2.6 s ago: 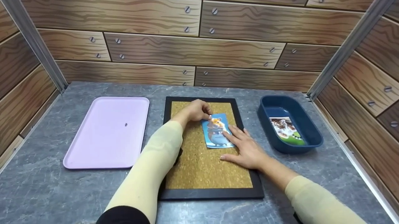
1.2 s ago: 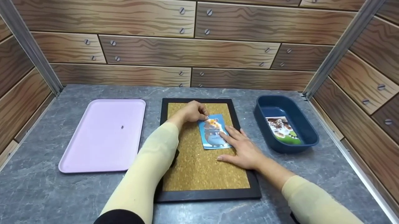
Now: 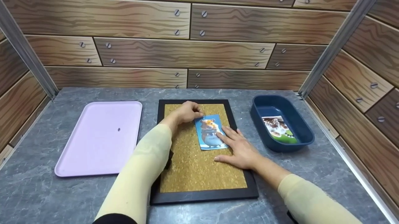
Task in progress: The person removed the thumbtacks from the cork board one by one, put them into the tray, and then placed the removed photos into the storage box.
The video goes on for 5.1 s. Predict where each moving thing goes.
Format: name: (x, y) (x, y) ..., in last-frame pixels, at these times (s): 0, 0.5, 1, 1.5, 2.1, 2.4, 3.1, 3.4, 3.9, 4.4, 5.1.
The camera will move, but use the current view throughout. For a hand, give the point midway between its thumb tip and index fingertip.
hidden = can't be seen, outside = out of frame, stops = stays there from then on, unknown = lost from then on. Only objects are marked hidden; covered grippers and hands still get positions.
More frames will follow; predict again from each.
small thumbtack: (203, 116) (202, 112) (201, 106) (191, 103) (175, 100) (164, 99) (142, 101) (136, 103) (130, 106) (124, 113) (123, 119)
left hand: (208, 119) (208, 114) (207, 110) (197, 107) (182, 103) (172, 102) (150, 104) (145, 106) (139, 109) (133, 115) (132, 121)

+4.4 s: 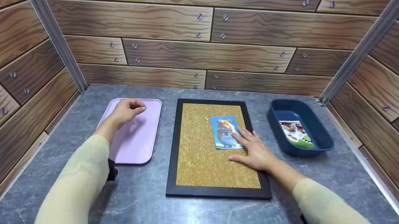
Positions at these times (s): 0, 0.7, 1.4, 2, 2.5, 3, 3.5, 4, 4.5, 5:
small thumbtack: (145, 109) (144, 115) (145, 117) (146, 119) stops
left hand: (153, 112) (152, 117) (153, 120) (153, 121) (154, 122) (154, 121) (154, 120) (154, 118) (158, 114) (171, 111)

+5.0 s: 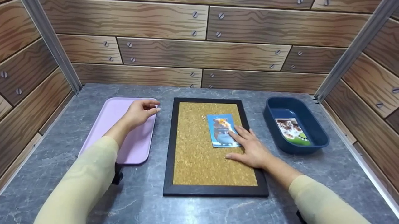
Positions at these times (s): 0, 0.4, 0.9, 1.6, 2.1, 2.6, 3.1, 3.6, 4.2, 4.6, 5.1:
left hand: (167, 110) (178, 110) (186, 112) (201, 114) (209, 113) (215, 113) (215, 115) (216, 119) stops

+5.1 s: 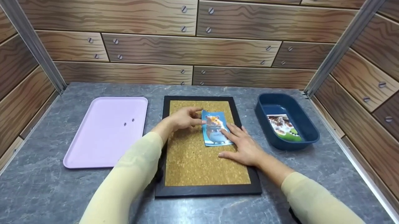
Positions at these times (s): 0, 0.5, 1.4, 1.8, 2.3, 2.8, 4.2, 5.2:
blue hamster photo: (216, 129) (217, 128) (217, 127) (218, 127) (217, 125) (216, 125) (217, 120) (224, 118)
left hand: (210, 118) (211, 118) (217, 124) (217, 125) (215, 124) (214, 124) (214, 118) (220, 116)

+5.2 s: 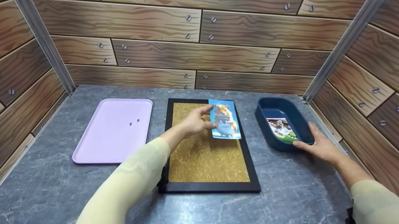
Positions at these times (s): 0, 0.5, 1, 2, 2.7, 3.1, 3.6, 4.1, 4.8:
blue hamster photo: (224, 119) (244, 116) (260, 114) (274, 115) (278, 119) (279, 121) stops
left hand: (221, 117) (239, 115) (254, 113) (268, 114) (271, 117) (273, 119) (273, 120) (275, 121) (277, 121)

